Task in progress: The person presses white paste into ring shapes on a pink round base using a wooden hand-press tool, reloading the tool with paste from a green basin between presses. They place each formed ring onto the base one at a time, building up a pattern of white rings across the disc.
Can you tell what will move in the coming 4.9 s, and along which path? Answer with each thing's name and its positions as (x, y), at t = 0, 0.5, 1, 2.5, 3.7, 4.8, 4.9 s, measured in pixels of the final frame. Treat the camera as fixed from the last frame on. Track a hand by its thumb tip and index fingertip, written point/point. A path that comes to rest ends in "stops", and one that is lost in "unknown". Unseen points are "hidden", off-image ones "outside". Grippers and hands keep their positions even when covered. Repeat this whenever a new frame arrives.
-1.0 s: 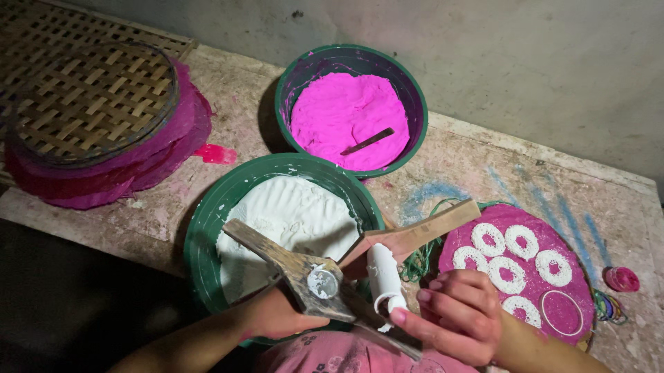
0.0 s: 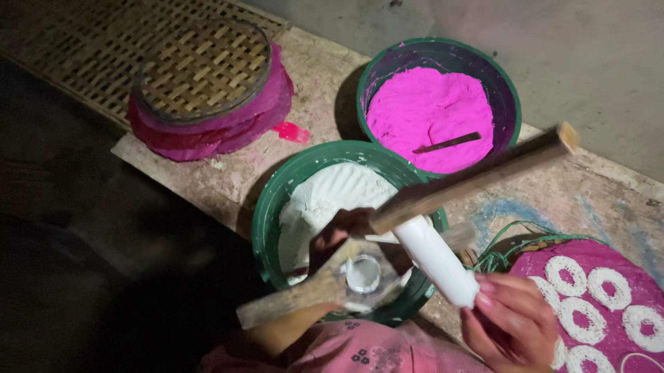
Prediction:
wooden hand press: (379, 254) (300, 223) (258, 237) (313, 213) (317, 215) (288, 166) (359, 198)
long thin wooden spatula: hidden (321, 267) (342, 220) (366, 230) (345, 225) (373, 265) (373, 265)
left hand: (381, 253)/(367, 213) (314, 225)/(283, 199) (253, 239)/(246, 212) (332, 238)/(325, 214) (328, 229)/(317, 195) (305, 187)/(309, 183) (362, 242)/(369, 242)
right hand: (458, 301)/(481, 295) (353, 260)/(333, 248) (361, 234)/(352, 221) (426, 253)/(412, 232) (389, 251)/(389, 245) (372, 250)/(364, 213) (431, 207)/(408, 174)

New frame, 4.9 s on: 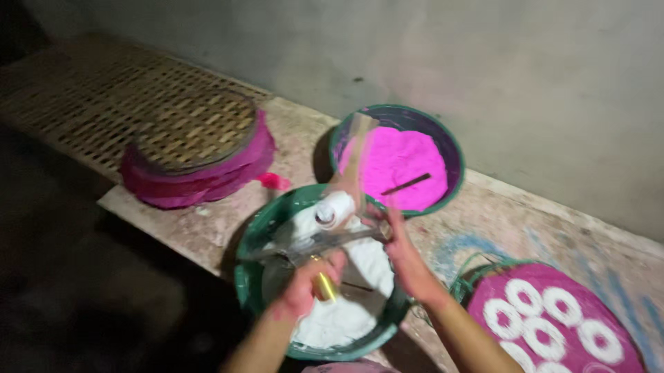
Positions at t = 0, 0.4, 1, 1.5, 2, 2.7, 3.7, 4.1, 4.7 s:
wooden hand press: (330, 228) (445, 333) outside outside outside outside outside outside outside
round woven tray with pink liner: (550, 326) (550, 326) (550, 326) (523, 352) (524, 348) (546, 349) stops
left hand: (335, 268)/(341, 268) (449, 350)/(445, 320) outside/(529, 362) (460, 357)/(444, 319) (491, 272)/(496, 259) outside (498, 291)/(512, 302) (522, 305)/(531, 314) (506, 300)/(515, 310)
right hand: (387, 230)/(370, 207) outside/(536, 342) outside outside outside outside outside outside outside

